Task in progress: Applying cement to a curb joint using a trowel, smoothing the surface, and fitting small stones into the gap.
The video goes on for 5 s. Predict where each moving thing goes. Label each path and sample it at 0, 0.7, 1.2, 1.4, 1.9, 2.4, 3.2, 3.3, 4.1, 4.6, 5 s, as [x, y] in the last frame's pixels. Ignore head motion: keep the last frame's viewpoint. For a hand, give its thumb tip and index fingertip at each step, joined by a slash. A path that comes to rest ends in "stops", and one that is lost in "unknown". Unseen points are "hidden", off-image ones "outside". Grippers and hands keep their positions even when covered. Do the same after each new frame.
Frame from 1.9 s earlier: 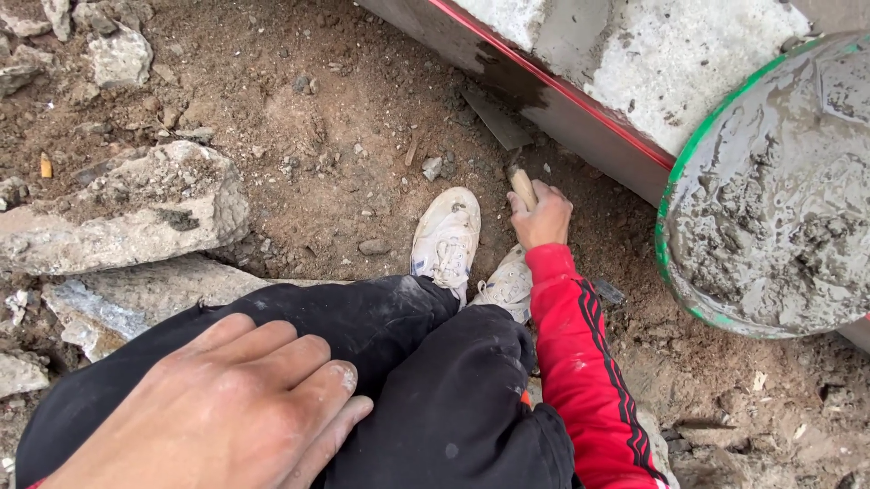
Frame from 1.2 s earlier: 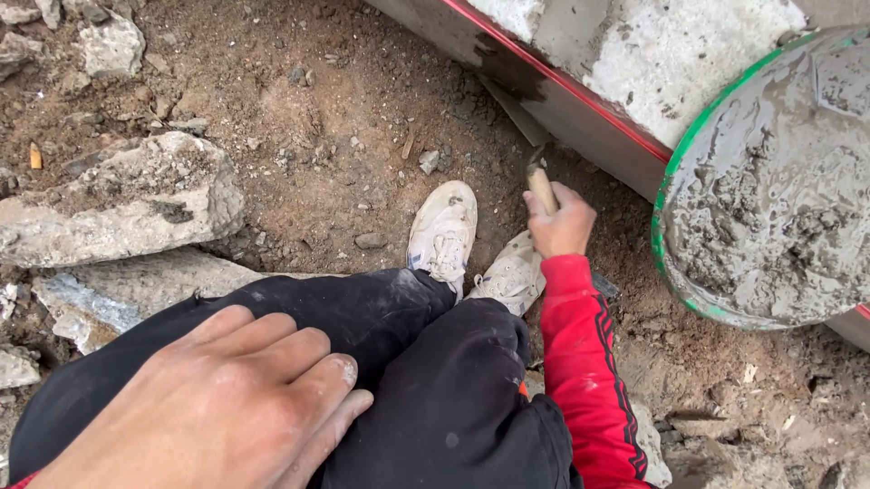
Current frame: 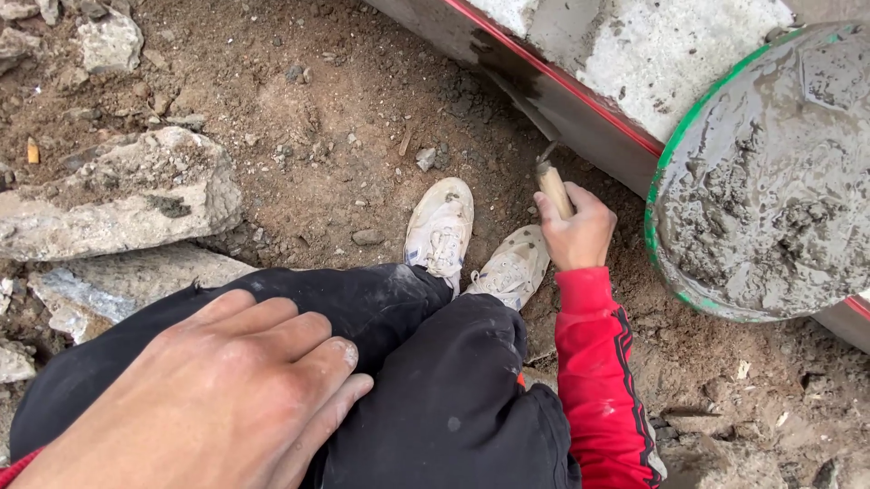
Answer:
steel trowel with wooden handle: [546, 149] [528, 135] [546, 148] [526, 155] [542, 139] [555, 175] [524, 166] [524, 163] [532, 175] [579, 135] [655, 126]
red guide string: [551, 73] [551, 73] [551, 73] [551, 73] [551, 73] [551, 73] outside outside [406, 68] [410, 64] [409, 58]
left hand: [368, 391]/[310, 405] [367, 398]/[309, 406] [366, 400]/[306, 412] [366, 401]/[306, 413] [361, 394]/[297, 408] [361, 423]/[305, 421] outside outside [362, 62]/[369, 56] [367, 65]/[375, 46] [367, 61]/[375, 42]
right hand: [541, 195]/[556, 211] [525, 178]/[537, 180] [538, 197]/[545, 190] [523, 201]/[529, 204] [538, 186]/[553, 185] [546, 222]/[566, 210] [520, 216]/[535, 210] [520, 212]/[534, 203] [513, 239]/[532, 219] [560, 205]/[594, 181] [637, 222]/[660, 194]

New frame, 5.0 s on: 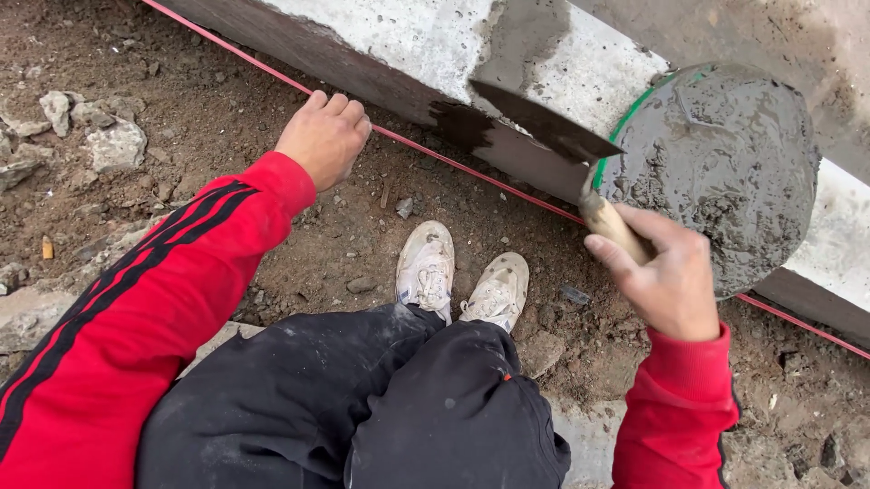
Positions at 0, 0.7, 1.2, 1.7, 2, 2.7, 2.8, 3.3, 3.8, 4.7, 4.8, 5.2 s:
steel trowel with wooden handle: [587, 163] [528, 205] [499, 189] [489, 191] [417, 167] [524, 177] [536, 167] [503, 119] [454, 48] [366, 35] [417, 74] [478, 138]
left hand: [353, 139]/[358, 125] [353, 143]/[358, 125] [354, 142]/[358, 123] [353, 146]/[358, 126] [351, 145]/[356, 126] [349, 150]/[355, 126] [349, 151]/[355, 128] [346, 161]/[353, 133] [345, 150]/[352, 133] [346, 152]/[349, 142] [346, 161]/[350, 141] [346, 157]/[354, 136]
right hand: [590, 237]/[604, 213] [528, 241]/[508, 249] [498, 222]/[475, 238] [496, 233]/[467, 243] [429, 198]/[413, 218] [545, 245]/[559, 230] [566, 223]/[579, 217] [471, 125]/[499, 125] [510, 67]/[543, 107] [436, 73]/[438, 88] [489, 118]/[476, 128] [512, 201]/[523, 186]

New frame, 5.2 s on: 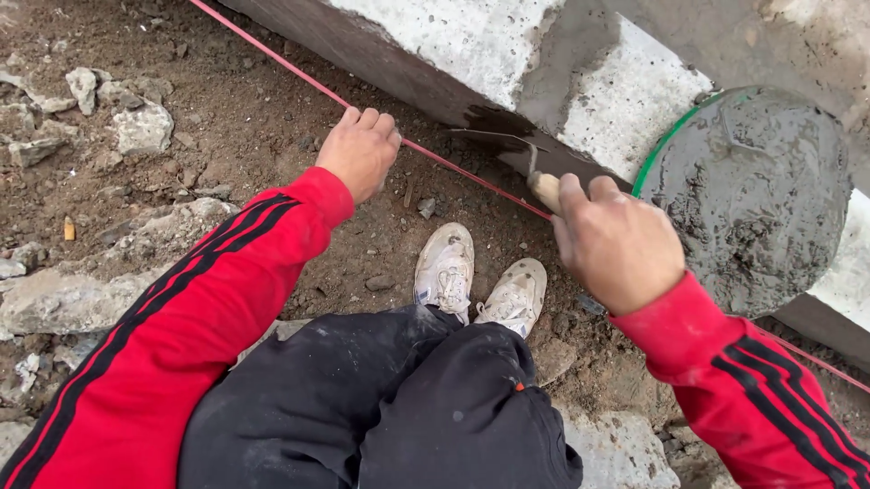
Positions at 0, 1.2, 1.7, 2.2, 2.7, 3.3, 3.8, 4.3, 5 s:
steel trowel with wooden handle: [531, 152] [531, 224] [553, 232] [569, 226] [521, 187] [355, 120] [460, 130] [393, 126] [533, 286]
red guide string: [413, 145] [412, 150] [417, 156] [419, 161] [412, 168] [395, 155] [416, 165] [414, 164] [462, 113]
left hand: [381, 157]/[390, 136] [377, 163]/[383, 142] [381, 171]/[392, 142] [383, 177]/[401, 139] [382, 190]/[393, 148] [387, 189]/[390, 167] [389, 190]/[399, 145] [390, 187]/[397, 144] [422, 141]/[440, 89]
right hand: [562, 219]/[573, 204] [535, 301]/[552, 275] [579, 302]/[577, 263] [592, 243]/[644, 235] [518, 239]/[532, 185] [378, 128]/[359, 112] [451, 157]/[453, 131] [405, 165]/[384, 142] [600, 362]/[572, 329]

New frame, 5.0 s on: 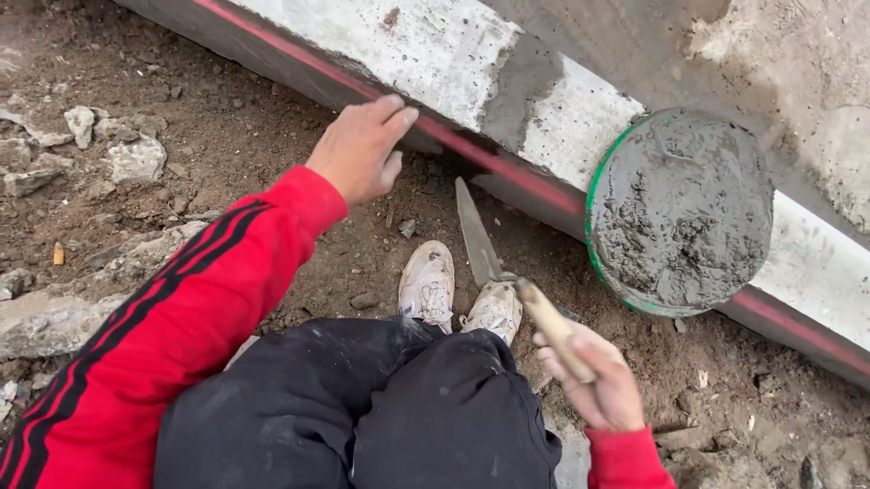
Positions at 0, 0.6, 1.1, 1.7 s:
steel trowel with wooden handle: [506, 280] [451, 261] [454, 232] [477, 271]
red guide string: [432, 129] [420, 109] stops
left hand: [399, 154]/[412, 110] [496, 463]/[487, 400] [468, 384]/[427, 373] [450, 368]/[424, 357]
right hand: [570, 342]/[544, 318] [468, 296]/[469, 285] [458, 253]/[471, 263] [485, 299]/[506, 302]

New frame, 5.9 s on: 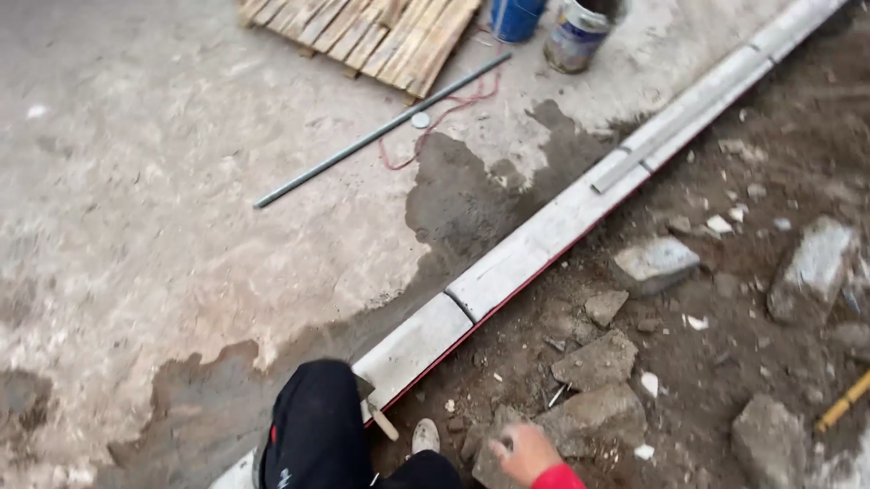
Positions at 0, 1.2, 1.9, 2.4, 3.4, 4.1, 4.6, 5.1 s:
left hand: [278, 476]/outside [380, 192]/[371, 186] [403, 235]/[396, 227] [467, 216]/[461, 211] [481, 434]/[483, 426] outside outside outside
right hand: [491, 443]/[505, 449] [328, 285]/[320, 286] [243, 278]/[240, 276] [385, 264]/[383, 259] [236, 470]/[238, 455] outside unknown

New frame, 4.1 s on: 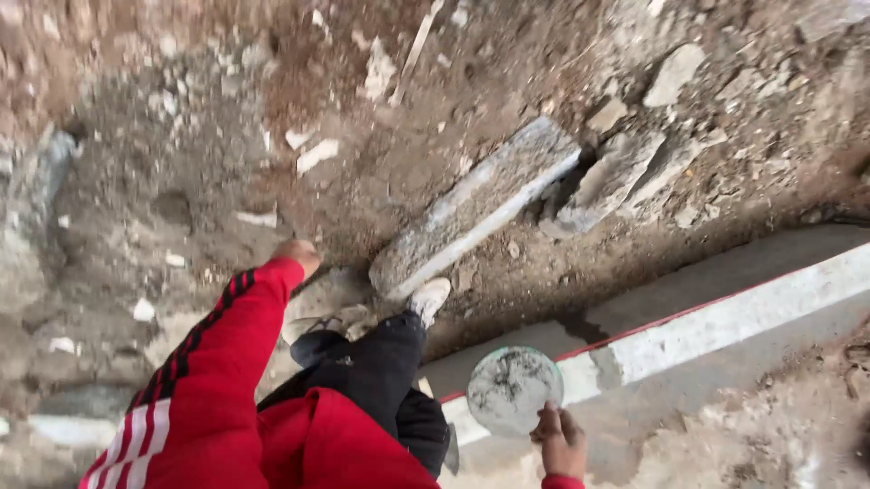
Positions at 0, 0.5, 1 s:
left hand: [317, 257]/[314, 264] [418, 195]/[418, 196] [346, 277]/[346, 278]

